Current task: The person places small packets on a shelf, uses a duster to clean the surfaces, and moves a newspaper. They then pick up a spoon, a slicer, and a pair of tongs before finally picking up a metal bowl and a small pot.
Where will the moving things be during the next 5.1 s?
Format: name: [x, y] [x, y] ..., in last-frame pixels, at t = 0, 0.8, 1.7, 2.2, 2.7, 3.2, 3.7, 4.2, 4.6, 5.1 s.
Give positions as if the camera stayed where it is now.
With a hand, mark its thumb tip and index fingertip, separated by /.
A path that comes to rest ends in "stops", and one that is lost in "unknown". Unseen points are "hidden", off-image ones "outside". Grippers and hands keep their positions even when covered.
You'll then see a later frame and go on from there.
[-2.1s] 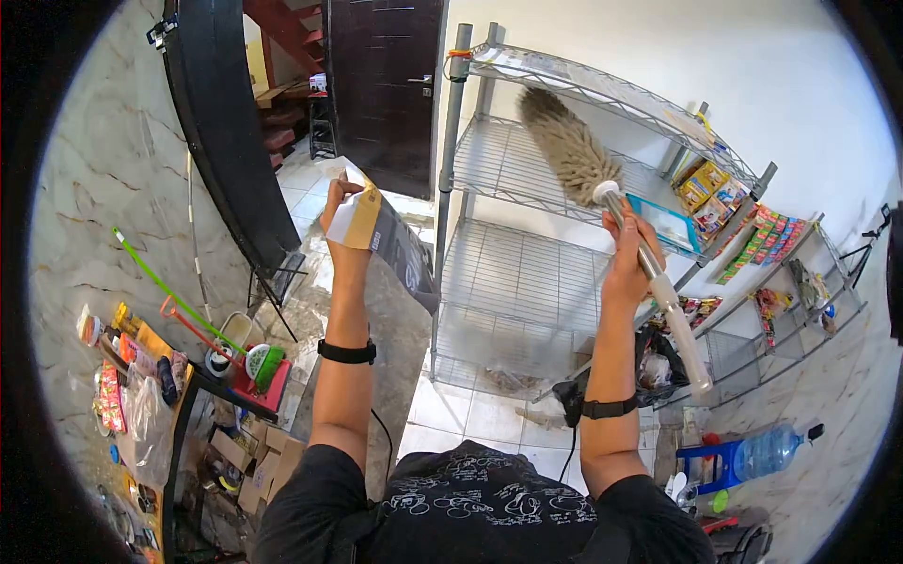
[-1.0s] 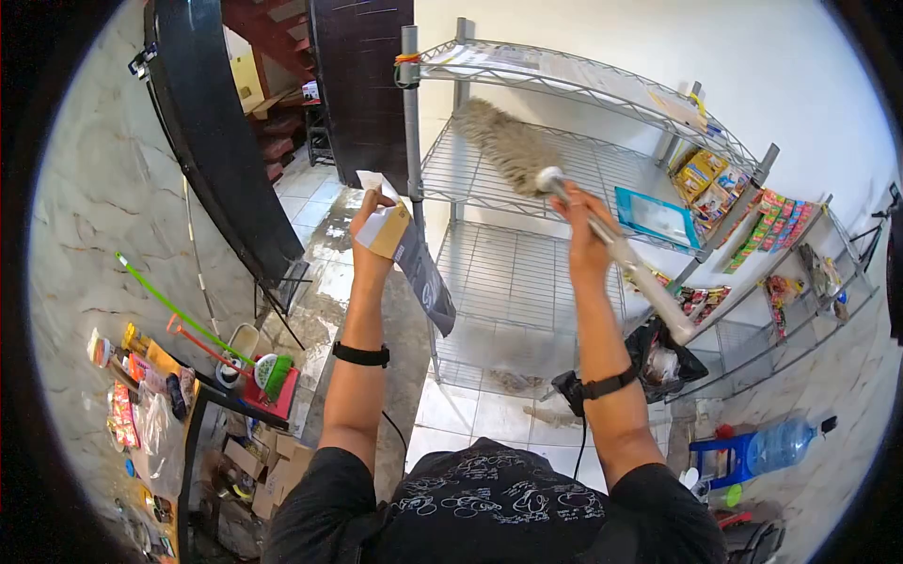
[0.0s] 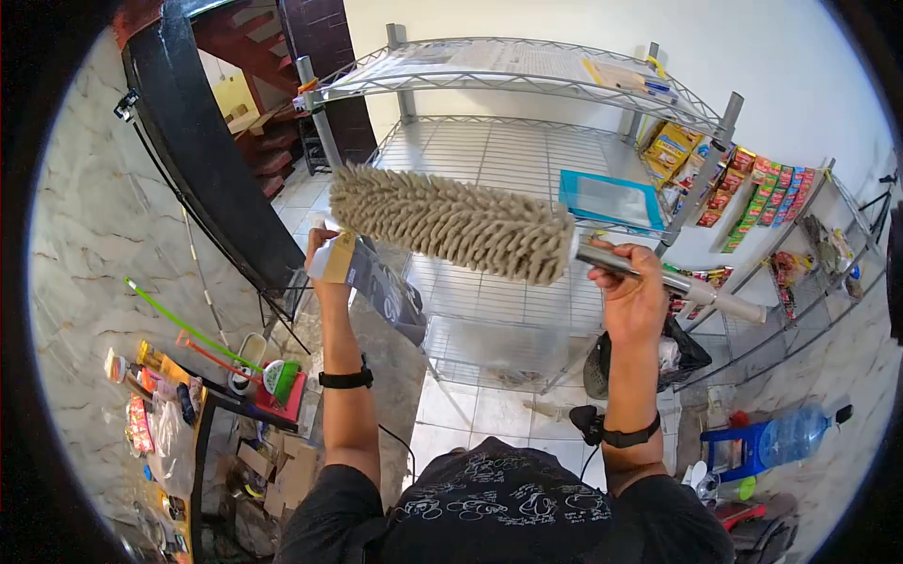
beige fluffy duster with metal handle: [543, 243] [526, 184] [559, 211] [659, 236] [560, 247] [534, 204] [477, 179] [435, 197] [625, 210] [701, 260]
gray and yellow printed paper sheet: [374, 282] [354, 333] [391, 314] [424, 296] [396, 285] [337, 295] [311, 291] [330, 312] [304, 279] [429, 205]
left hand: [350, 237]/[340, 239] [330, 303]/[317, 307] [366, 274]/[360, 278] [407, 257]/[397, 254] [347, 243]/[357, 248] [310, 259]/[300, 256] [288, 259]/[282, 257] [305, 272]/[306, 272] [298, 236]/[291, 232] [327, 167]/[355, 155]
right hand: [641, 252]/[617, 249] [549, 195]/[538, 186] [631, 217]/[613, 213] [666, 254]/[662, 240] [596, 271]/[588, 261] [550, 224]/[543, 216] [490, 192]/[490, 182] [470, 206]/[464, 200] [717, 280]/[699, 262] [770, 331]/[760, 311]

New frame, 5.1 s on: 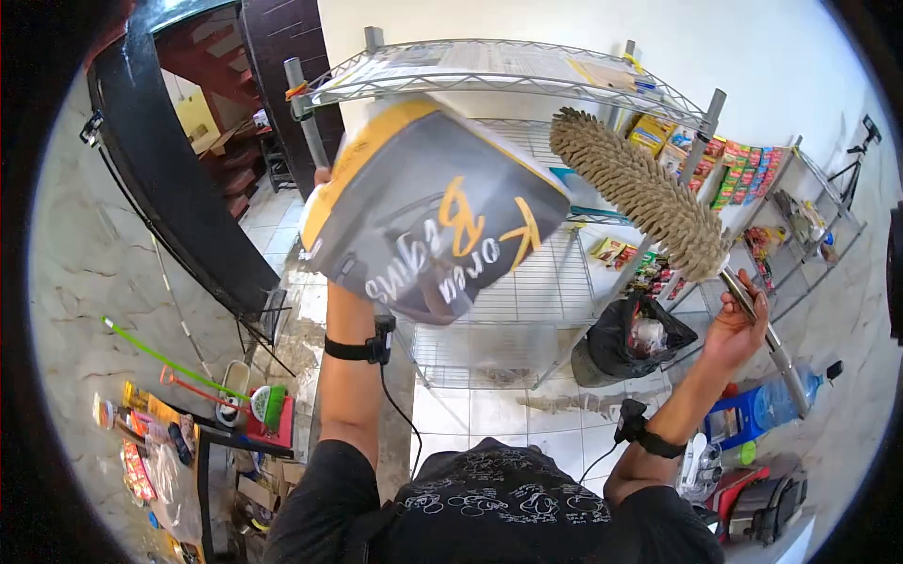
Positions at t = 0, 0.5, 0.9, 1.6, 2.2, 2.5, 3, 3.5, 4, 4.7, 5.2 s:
beige fluffy duster with metal handle: [696, 244] [702, 245] [710, 240] [701, 220] [682, 209] [648, 205] [665, 212] [714, 219] [721, 236] [723, 226] [712, 229]
gray and yellow printed paper sheet: [430, 211] [462, 167] [470, 152] [465, 157] [446, 156] stops
blue plastic tray: [586, 197] [586, 197] [586, 197] [586, 197] [586, 197] [586, 197] [586, 197] [605, 194] [593, 190] [603, 192] [606, 191]
left hand: [323, 177]/[356, 162] [405, 166]/[400, 145] [454, 155]/[458, 142] [505, 175]/[515, 161] [481, 179]/[488, 169] [490, 180]/[495, 167] [509, 192]/[497, 173] [573, 190]/[571, 173] [572, 183]/[567, 163] [580, 178]/[591, 153] [625, 213]/[625, 206]
right hand: [765, 300]/[754, 284] [768, 293]/[758, 280] [776, 286]/[765, 272] [717, 237]/[710, 223] [703, 223]/[695, 209] [674, 217]/[665, 206] [688, 226]/[682, 212] [745, 251]/[738, 232] [758, 267]/[748, 248] [762, 257]/[751, 239] [755, 275]/[747, 261]

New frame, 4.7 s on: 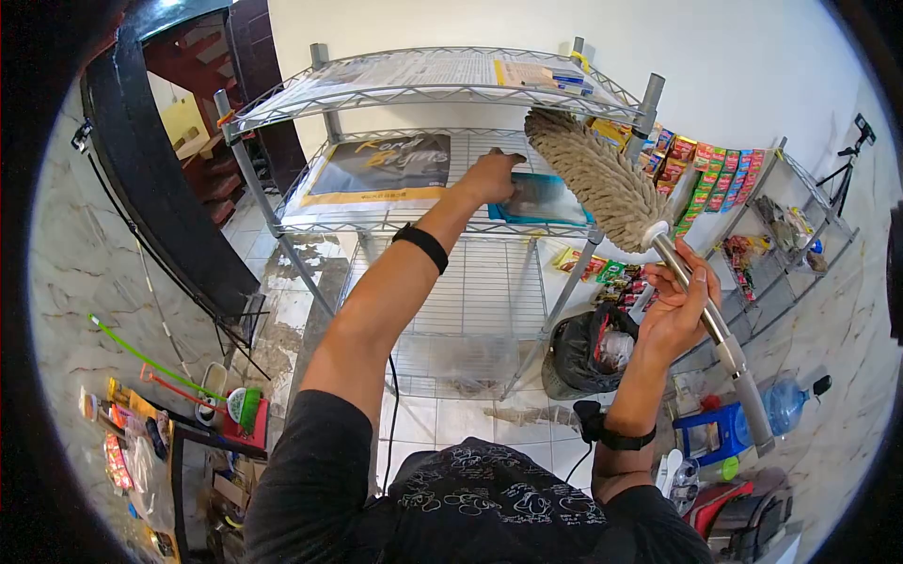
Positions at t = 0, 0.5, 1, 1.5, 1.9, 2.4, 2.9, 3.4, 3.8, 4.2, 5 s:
beige fluffy duster with metal handle: [655, 235] [641, 239] [515, 349] [419, 445] [501, 375] [470, 326] [465, 302] [428, 324] [361, 320] [376, 327] [373, 329]
left hand: [511, 186]/[525, 160] [537, 223]/[545, 215] [432, 341]/[439, 318] [373, 405]/[378, 393] [448, 501]/[456, 478] [447, 443]/[453, 425] [429, 408]/[433, 397] [371, 383]/[374, 373] [356, 358]/[365, 352] [342, 356]/[351, 352] [361, 362]/[368, 357]
right hand: [706, 273]/[694, 250] [698, 294]/[688, 277] [646, 370]/[623, 354] [521, 520]/[512, 499] [516, 457]/[527, 433] [483, 397]/[488, 375] [476, 386]/[480, 363] [438, 407]/[449, 384] [395, 402]/[396, 385] [398, 406]/[404, 383] [415, 399]/[416, 377]

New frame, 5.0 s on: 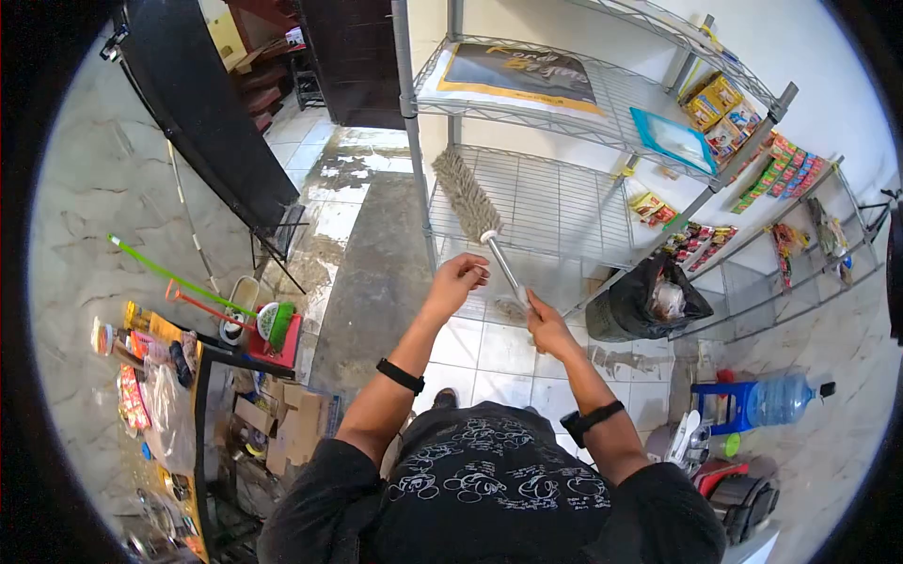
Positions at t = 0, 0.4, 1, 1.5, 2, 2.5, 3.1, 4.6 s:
beige fluffy duster with metal handle: [488, 235] [567, 269] [542, 287] [544, 217] [543, 292] [597, 246] [543, 293] [517, 221]
left hand: [479, 269]/[486, 264] [531, 295]/[537, 290] [531, 318]/[534, 312] [535, 313]/[536, 306] [490, 311]/[484, 306] [539, 307]/[537, 303] [539, 314]/[534, 312] [477, 334]/[476, 324]
right hand: [527, 313]/[527, 291] [625, 348]/[615, 328] [603, 357]/[591, 336] [574, 275]/[570, 256] [611, 354]/[597, 332] [628, 329]/[627, 307] [600, 359]/[592, 336] [500, 253]/[514, 235]

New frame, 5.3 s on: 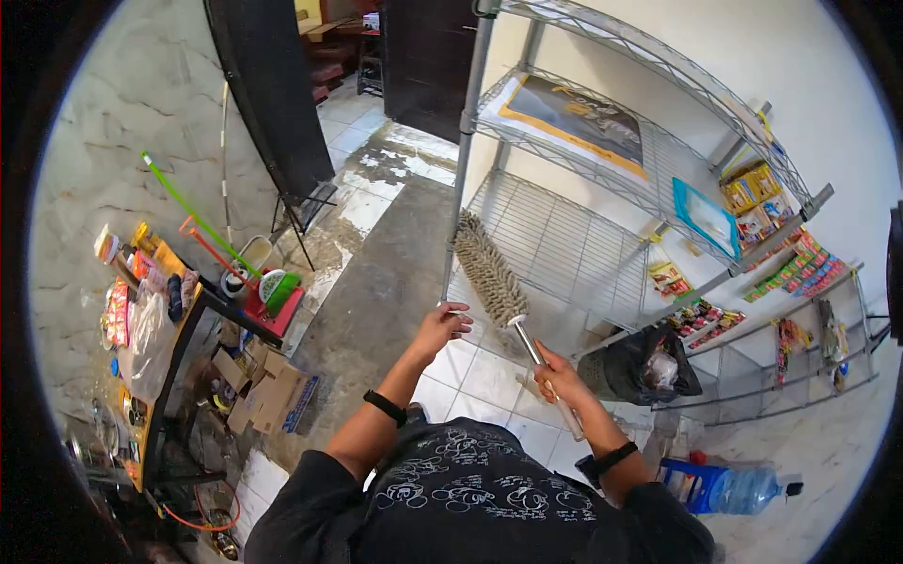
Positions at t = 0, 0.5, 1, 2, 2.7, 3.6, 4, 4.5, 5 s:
beige fluffy duster with metal handle: [515, 319] [509, 321] [617, 342] [565, 357] [550, 376] [508, 323] [546, 332] [509, 358] [545, 372]
left hand: [461, 319]/[466, 310] [495, 314]/[498, 308] [538, 335]/[542, 330] [529, 376]/[529, 371] [556, 390]/[548, 378] [495, 375]/[497, 367] [483, 364]/[488, 356] [473, 408]/[477, 400] [445, 378]/[450, 373]
right hand: [537, 369]/[537, 340] [520, 371]/[524, 344] [601, 392]/[616, 370] [569, 405]/[574, 378] [573, 434]/[577, 435] [505, 372]/[507, 367] [539, 388]/[539, 381] [515, 409]/[515, 406] [531, 420]/[533, 417]

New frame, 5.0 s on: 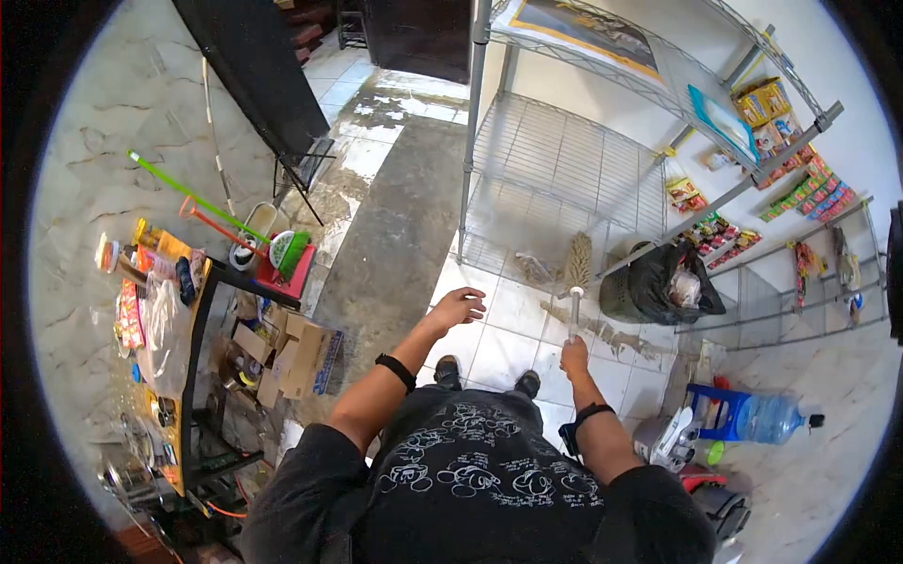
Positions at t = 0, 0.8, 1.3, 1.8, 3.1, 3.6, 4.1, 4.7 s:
beige fluffy duster with metal handle: [576, 290] [514, 273] [584, 262] [585, 246] [585, 279] [609, 276] [604, 271] [582, 281]
small clear plastic packet: hidden hidden hidden [476, 203] [691, 114] [727, 118] [723, 126] [723, 126]
left hand: [479, 302]/[483, 297] [450, 279]/[456, 275] [494, 242]/[494, 236] [491, 218]/[480, 199] [710, 118]/[709, 98] [727, 106]/[724, 89] [741, 131]/[743, 116] [447, 309]/[444, 307]
right hand: [567, 342]/[568, 338] [535, 335]/[537, 318] [572, 325]/[584, 312] [576, 302]/[586, 290] [594, 352]/[600, 336] [631, 341]/[633, 325] [623, 334]/[625, 318] [564, 328]/[578, 317]

